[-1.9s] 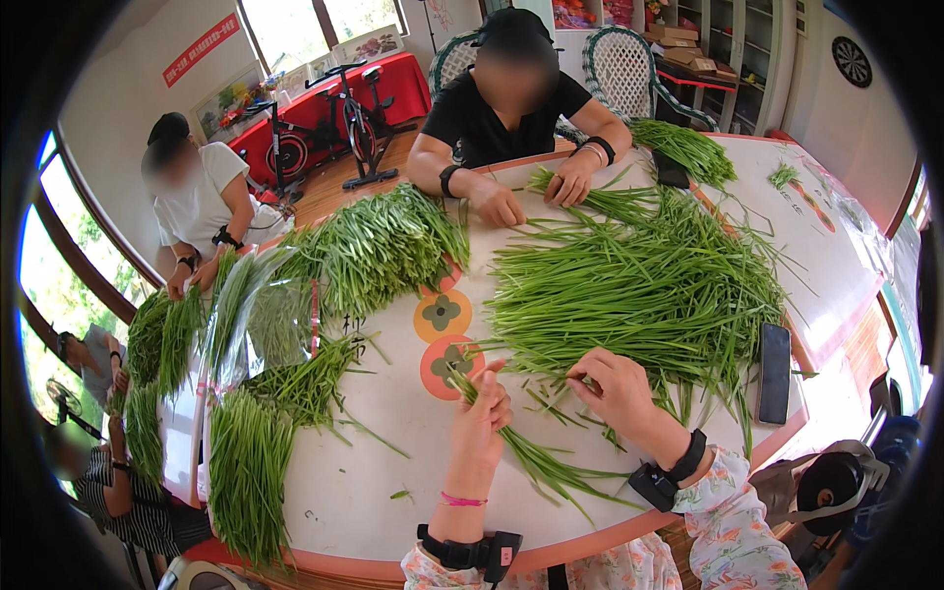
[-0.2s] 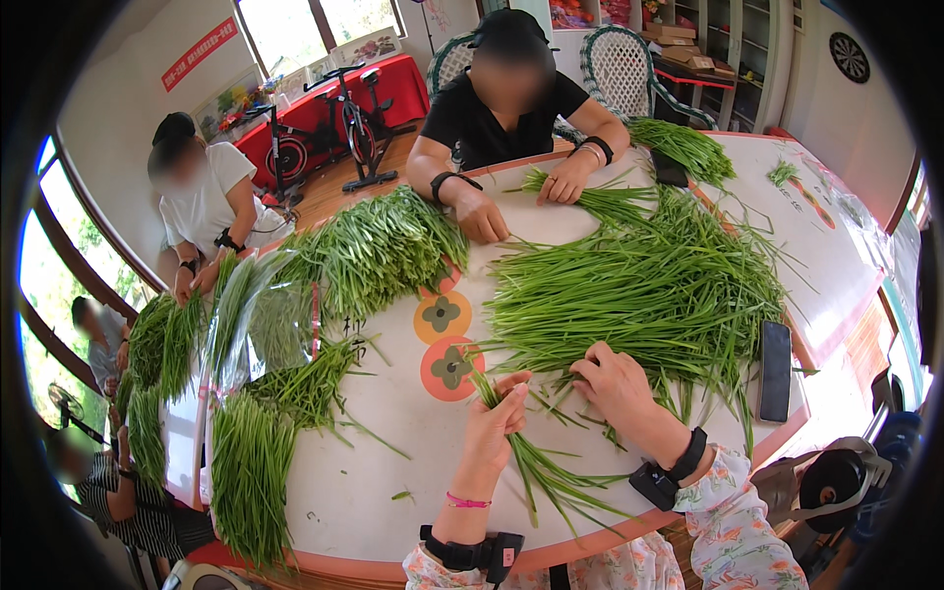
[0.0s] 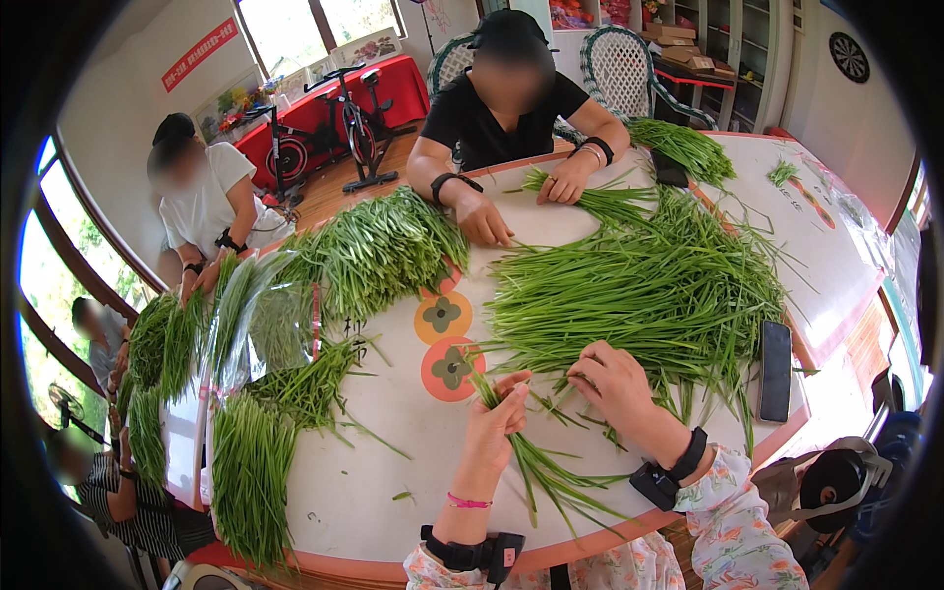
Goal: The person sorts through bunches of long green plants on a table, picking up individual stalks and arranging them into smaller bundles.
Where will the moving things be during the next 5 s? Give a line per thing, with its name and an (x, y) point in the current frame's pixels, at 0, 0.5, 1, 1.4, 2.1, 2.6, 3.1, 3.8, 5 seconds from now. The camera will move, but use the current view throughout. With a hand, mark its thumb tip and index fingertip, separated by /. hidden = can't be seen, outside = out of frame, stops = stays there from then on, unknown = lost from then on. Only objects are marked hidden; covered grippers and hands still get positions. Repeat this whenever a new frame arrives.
single green chive stalk: hidden hidden (565, 379) (547, 400) (544, 413) hidden hidden hidden hidden
left hand: (525, 387)/(529, 375) (477, 371)/(491, 382) (495, 376)/(505, 379) (521, 382)/(530, 373) (519, 383)/(531, 380) (475, 372)/(491, 372) (469, 373)/(483, 373) (506, 378)/(512, 370) (476, 372)/(489, 380)
right hand: (577, 383)/(579, 373) (581, 377)/(581, 367) (584, 374)/(588, 368) (565, 417)/(563, 411) (562, 410)/(565, 396) (569, 409)/(571, 399) (595, 368)/(593, 356) (562, 424)/(560, 419) (564, 407)/(559, 385)

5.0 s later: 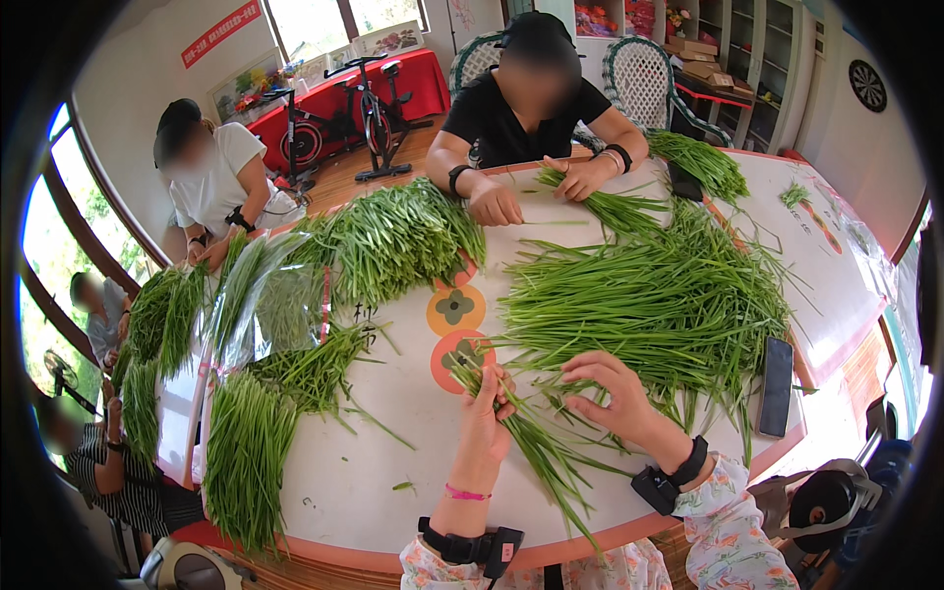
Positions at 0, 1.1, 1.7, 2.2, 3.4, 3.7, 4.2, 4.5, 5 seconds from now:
left hand: (488, 366)/(499, 375) (495, 375)/(522, 388) (492, 368)/(512, 373) (520, 374)/(537, 378) (513, 372)/(527, 375) (522, 375)/(531, 378) (536, 380)/(542, 375) (535, 380)/(542, 373) (528, 378)/(532, 374)
right hand: (571, 406)/(569, 384) (563, 423)/(559, 400) (590, 386)/(594, 377) (577, 399)/(576, 388) (602, 371)/(602, 362) (600, 369)/(601, 363) (593, 373)/(594, 367) stops

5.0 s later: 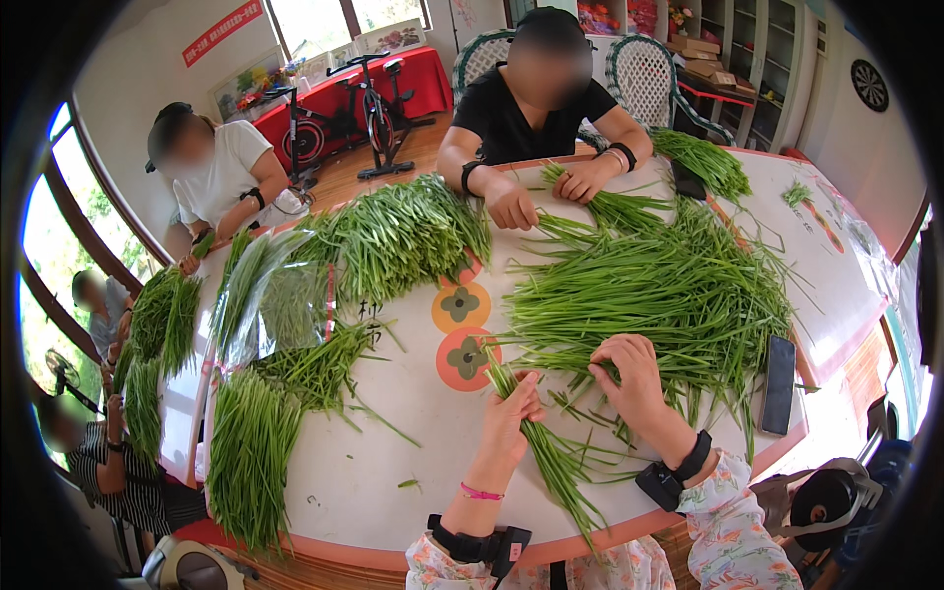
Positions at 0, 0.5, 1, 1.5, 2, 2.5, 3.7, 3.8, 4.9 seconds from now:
small bunch of green chives: (541, 441) (539, 438) (538, 431) (541, 435) (537, 426) (535, 422) (538, 431) stops
few long chive stalks: hidden (592, 382) (599, 370) (576, 388) (570, 384) (570, 384) hidden hidden hidden
left hand: (533, 376)/(537, 371) (522, 367)/(534, 363) (514, 366)/(530, 366) (525, 370)/(540, 374) (495, 363)/(514, 368) (470, 368)/(488, 370) (499, 365)/(513, 364) (505, 366)/(519, 363) (528, 375)/(543, 362)
right hand: (597, 370)/(602, 362) (592, 376)/(596, 363) (600, 365)/(601, 356) (580, 390)/(579, 383) (593, 377)/(594, 380) (611, 359)/(611, 365) (600, 363)/(606, 358) (599, 365)/(604, 359) (578, 397)/(579, 388)

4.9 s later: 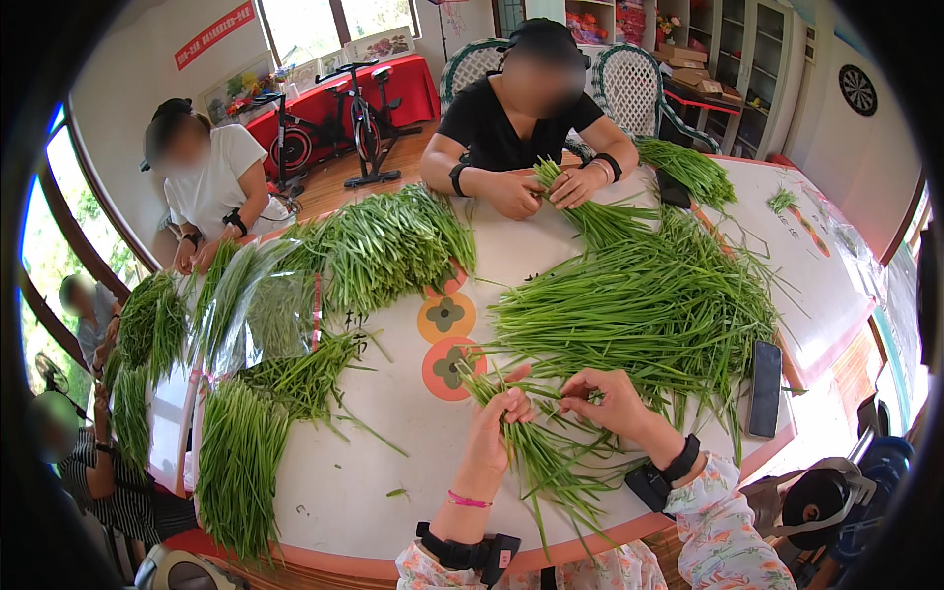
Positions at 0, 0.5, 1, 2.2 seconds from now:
left hand: (512, 384)/(527, 371) (478, 373)/(498, 374) (533, 390)/(533, 379) (538, 388)/(533, 386)
right hand: (563, 405)/(563, 397) (587, 376)/(590, 370) (575, 386)/(578, 379) (579, 381)/(585, 365)

